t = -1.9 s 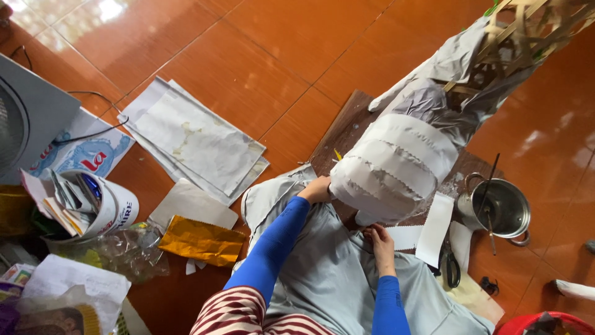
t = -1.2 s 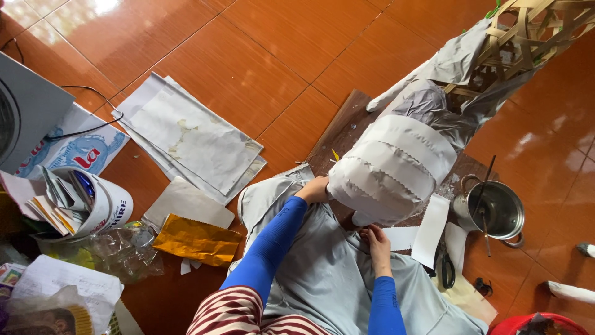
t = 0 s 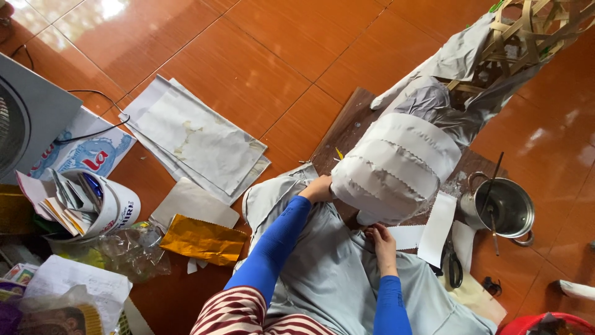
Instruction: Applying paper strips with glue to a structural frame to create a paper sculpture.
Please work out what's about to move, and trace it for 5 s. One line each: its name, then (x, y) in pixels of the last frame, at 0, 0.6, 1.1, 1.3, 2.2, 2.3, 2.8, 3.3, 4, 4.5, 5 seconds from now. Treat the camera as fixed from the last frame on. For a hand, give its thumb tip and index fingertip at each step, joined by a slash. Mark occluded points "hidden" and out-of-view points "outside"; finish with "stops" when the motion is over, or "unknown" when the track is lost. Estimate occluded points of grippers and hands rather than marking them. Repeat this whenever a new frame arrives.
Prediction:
right hand: (375, 227)/(372, 222) (375, 227)/(372, 222) (375, 227)/(372, 221) (376, 228)/(373, 222) (375, 227)/(372, 221) (375, 227)/(372, 221) (375, 226)/(373, 220) (384, 229)/(392, 220) (393, 231)/(403, 222) (390, 230)/(396, 223) (389, 231)/(397, 224)

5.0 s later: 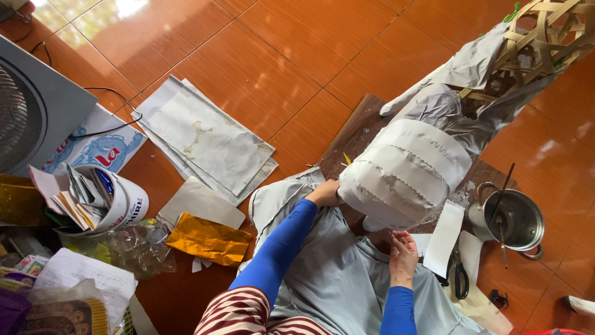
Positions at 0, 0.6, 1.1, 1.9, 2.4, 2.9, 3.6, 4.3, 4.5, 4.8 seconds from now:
paper-covered bamboo frame sculpture: (450, 115) (451, 114) (450, 114) (452, 111) (450, 111) (448, 111) (435, 115) (441, 104) stops
left hand: (344, 201)/(348, 188) (339, 203)/(346, 188) (339, 202)/(346, 188) (340, 200)/(347, 187) (339, 200)/(346, 186) (339, 198)/(347, 183) (342, 194)/(345, 186) (324, 299)/(333, 296) (313, 272)/(319, 270) (328, 177)/(329, 160)
right hand: (394, 237)/(402, 230) (394, 236)/(403, 228) (395, 234)/(403, 226) (398, 232)/(409, 226) (540, 258)/(555, 226) (471, 225)/(470, 218) (382, 229)/(378, 226) (382, 221)/(378, 218) (383, 218)/(380, 215) (386, 220)/(384, 221)

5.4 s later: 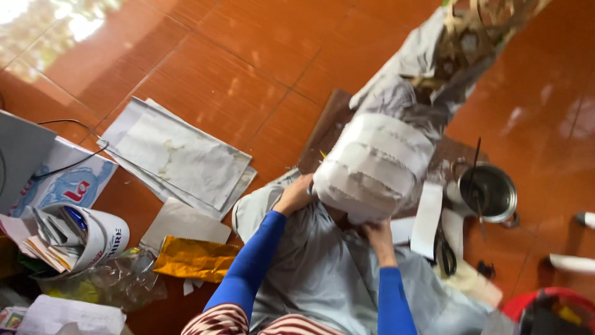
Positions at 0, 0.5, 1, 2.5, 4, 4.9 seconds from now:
paper-covered bamboo frame sculpture: (409, 110) (404, 115) (404, 116) (409, 119) (393, 137) (413, 136)
left hand: (321, 194)/(319, 178) (328, 213)/(333, 192) (324, 205)/(324, 195) (293, 189)/(297, 180) (313, 199)/(315, 193) (387, 261)/(387, 263)
right hand: (363, 224)/(367, 214) (351, 230)/(353, 221) (351, 230)/(353, 223) (356, 235)/(357, 229) (355, 230)/(367, 206) (411, 244)/(412, 242)

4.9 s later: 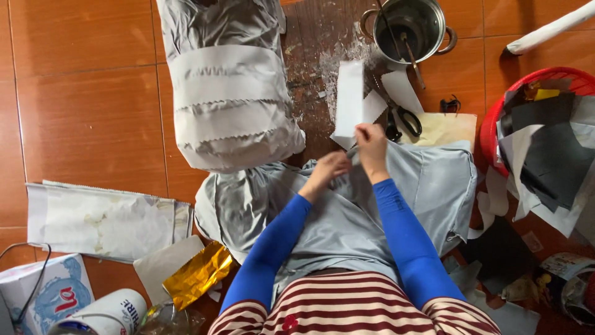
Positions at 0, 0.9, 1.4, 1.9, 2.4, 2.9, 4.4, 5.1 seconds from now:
white paper strip with zigzag edge: (350, 100) (329, 122) (331, 124) (331, 125) (331, 121) (330, 122) (334, 131) (341, 139)
wooden-handled glue brush: (413, 61) (421, 55) (369, 98) (332, 110) (349, 176) (343, 177) (414, 60) (390, 67)
left hand: (348, 160)/(351, 160) (328, 143)/(336, 142) (327, 146)/(335, 145) (332, 152)/(337, 150) (325, 148)/(331, 149) (324, 148)/(332, 148) (329, 153)/(339, 154) (319, 155)/(318, 145)
right hand: (357, 130)/(357, 127) (432, 81)/(430, 78) (384, 122)/(375, 120) (355, 134)/(351, 125) (372, 200)/(371, 194) (368, 209)/(363, 192) (399, 92)/(396, 88) (347, 145)/(343, 139)

